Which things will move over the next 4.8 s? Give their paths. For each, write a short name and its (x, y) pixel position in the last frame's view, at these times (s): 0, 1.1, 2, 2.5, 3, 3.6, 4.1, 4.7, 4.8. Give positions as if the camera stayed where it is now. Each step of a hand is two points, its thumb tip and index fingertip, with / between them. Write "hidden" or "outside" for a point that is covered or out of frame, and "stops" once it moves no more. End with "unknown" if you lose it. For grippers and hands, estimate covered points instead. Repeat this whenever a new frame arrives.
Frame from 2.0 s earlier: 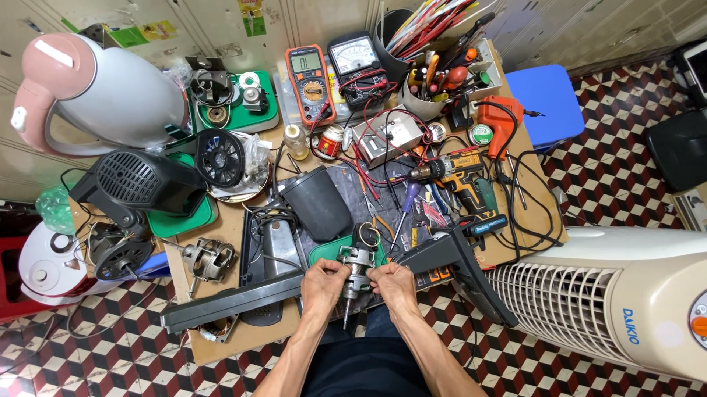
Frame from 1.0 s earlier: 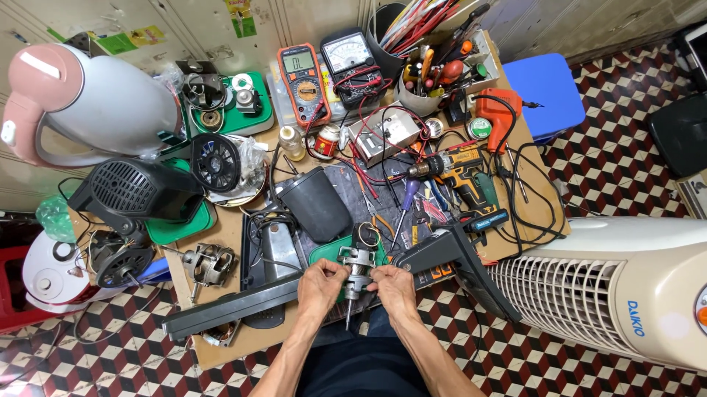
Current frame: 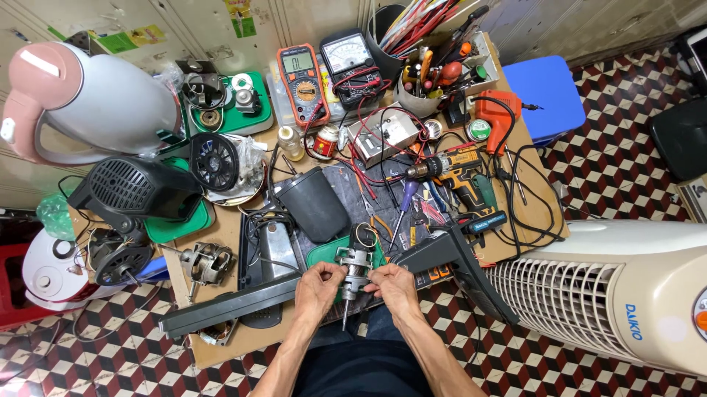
metal fan motor with shaft: (356, 270) (352, 269) (357, 267) (365, 256) (375, 250) (346, 252) (343, 257) stops
black plastic fan stand with arm: (458, 260) (458, 260) (458, 260) (465, 244) (500, 241) (456, 228) (456, 217) (451, 222) (451, 222)
left hand: (344, 269)/(339, 275) (342, 277)/(338, 268) (343, 274)/(340, 267) (349, 255)/(341, 236) (343, 232)/(344, 256) (317, 255)/(335, 260) (338, 261)/(323, 268) stops
right hand: (371, 273)/(369, 276) (368, 270)/(368, 272) (408, 287)/(389, 252) (419, 272)/(399, 244) (424, 259)/(403, 234) (385, 239)/(375, 230) (384, 239)/(353, 210) (353, 222)/(343, 207) (355, 225)/(342, 214)

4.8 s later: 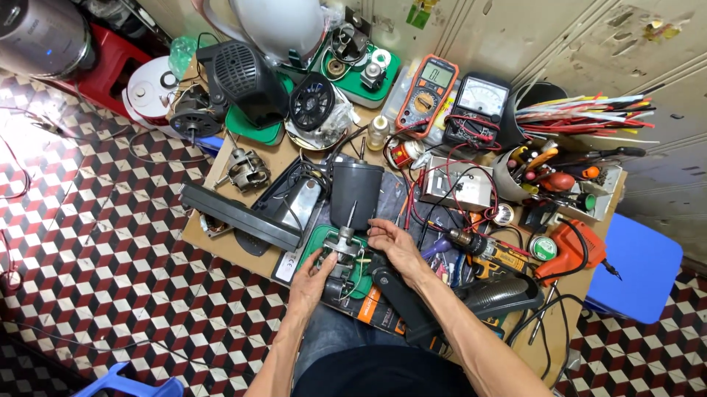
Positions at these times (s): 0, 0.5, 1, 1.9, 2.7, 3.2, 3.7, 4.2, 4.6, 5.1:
metal fan motor with shaft: (341, 255) (342, 254) (339, 259) (337, 262) (337, 263) (333, 254) (333, 255) (354, 253) stops
left hand: (333, 256)/(323, 249) (333, 260)/(323, 252) (330, 264)/(319, 257) (326, 268)/(318, 260) (327, 270)/(319, 261) (323, 262)/(311, 254) (342, 321)/(349, 300) (331, 272)/(333, 264) (334, 264)/(337, 263) (330, 266)/(333, 267)
right hand: (373, 242)/(371, 224) (417, 250)/(411, 235) (477, 194)/(475, 182) (468, 188)/(469, 187) (450, 185)/(452, 185) (470, 202)/(475, 201) (363, 312)/(361, 317) (360, 313)/(355, 308) (350, 317)/(346, 317) (345, 319)/(345, 316)

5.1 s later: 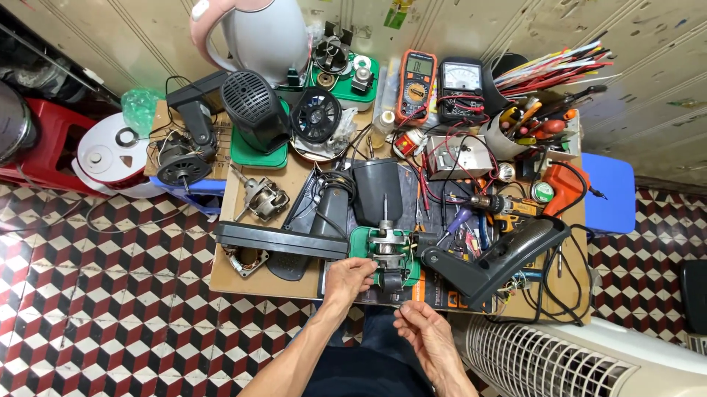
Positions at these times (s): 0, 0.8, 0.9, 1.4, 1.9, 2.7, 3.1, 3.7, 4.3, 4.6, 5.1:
left hand: (374, 264)/(374, 265) (375, 263)/(378, 266) (376, 263)/(379, 266) (376, 263)/(377, 265) (379, 266)/(378, 266) (379, 262)/(375, 268) (377, 262)/(371, 257) (377, 250)/(376, 254) (371, 249)/(366, 252) (373, 251)/(368, 255) (371, 260)/(369, 264)
right hand: (407, 307)/(403, 306) (414, 304)/(405, 301) (414, 304)/(405, 300) (414, 303)/(405, 301) (415, 306)/(405, 305) (415, 309)/(407, 310) (414, 309)/(405, 310) (411, 305)/(404, 306) (396, 291)/(390, 290) (396, 290)/(391, 294) (394, 295)/(388, 298)

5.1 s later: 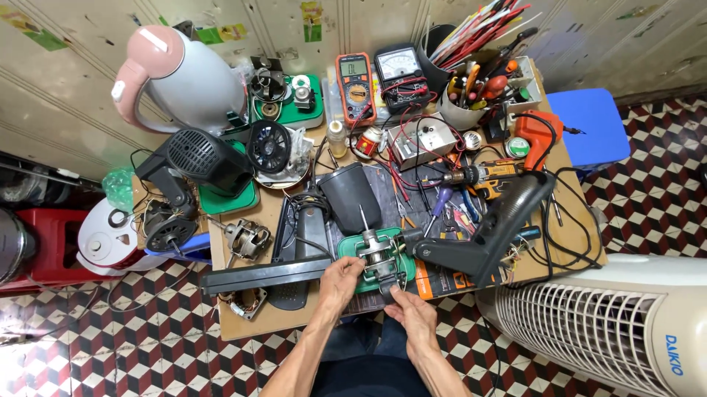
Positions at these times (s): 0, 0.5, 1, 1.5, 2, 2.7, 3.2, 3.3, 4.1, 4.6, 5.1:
left hand: (362, 262)/(363, 266) (364, 262)/(365, 266) (365, 260)/(363, 266) (367, 259)/(363, 265) (365, 262)/(365, 267) (365, 264)/(362, 271) (362, 265)/(362, 270) (363, 267)/(364, 271) (363, 268)/(355, 266) (377, 293)/(378, 263) (374, 292)/(377, 267)
right hand: (395, 289)/(392, 293) (397, 290)/(395, 295) (397, 291)/(393, 295) (396, 291)/(392, 295) (419, 287)/(421, 277) (398, 274)/(400, 270) (397, 273)/(399, 271) (398, 273)/(400, 270) (395, 262)/(398, 257) (389, 259)/(392, 260) (393, 257)/(393, 256)

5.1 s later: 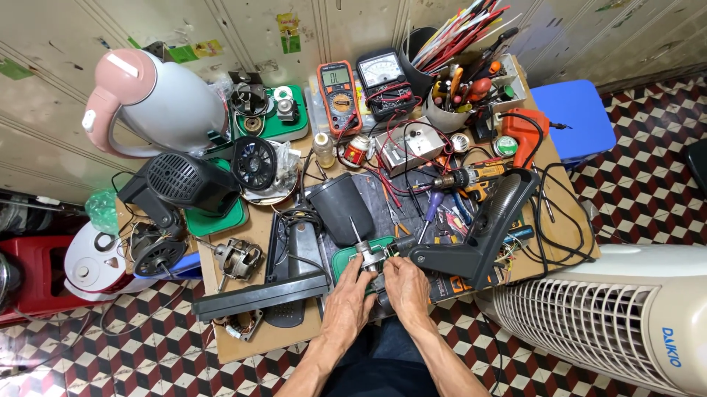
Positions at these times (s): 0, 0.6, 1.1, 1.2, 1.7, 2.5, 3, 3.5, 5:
left hand: (372, 300)/(373, 274) (372, 298)/(372, 273) (372, 297)/(371, 273) (373, 296)/(370, 272) (377, 263)/(387, 257) (379, 263)/(383, 259) (379, 265)/(385, 261) (382, 266)/(378, 264) (378, 305)/(373, 311)
right hand: (388, 262)/(389, 261) (384, 264)/(389, 259) (385, 263)/(388, 260) (387, 261)/(387, 260) (422, 289)/(416, 281) (403, 288)/(397, 280) (407, 294)/(399, 285) (406, 289)/(398, 282) (401, 289)/(393, 283)

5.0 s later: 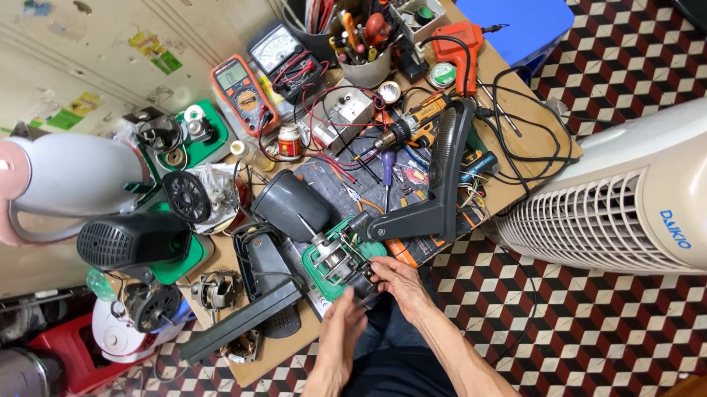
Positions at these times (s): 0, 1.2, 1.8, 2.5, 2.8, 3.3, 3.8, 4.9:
metal fan motor with shaft: (335, 261) (341, 269) (345, 271) (341, 266) (340, 266) (338, 266) (335, 261) (325, 247)
left hand: (352, 292)/(353, 297) (364, 292)/(367, 293) (372, 296)/(370, 296) (365, 288)/(367, 295) (363, 285)/(365, 296) (360, 284)/(364, 295) (364, 288)/(361, 288) (353, 279)/(345, 274)
right hand: (376, 265)/(369, 261) (382, 274)/(376, 272) (387, 279)/(383, 274) (387, 272)/(381, 268) (386, 271)/(378, 267) (386, 270)/(378, 268) (382, 270)/(375, 265) (370, 274)/(363, 256)

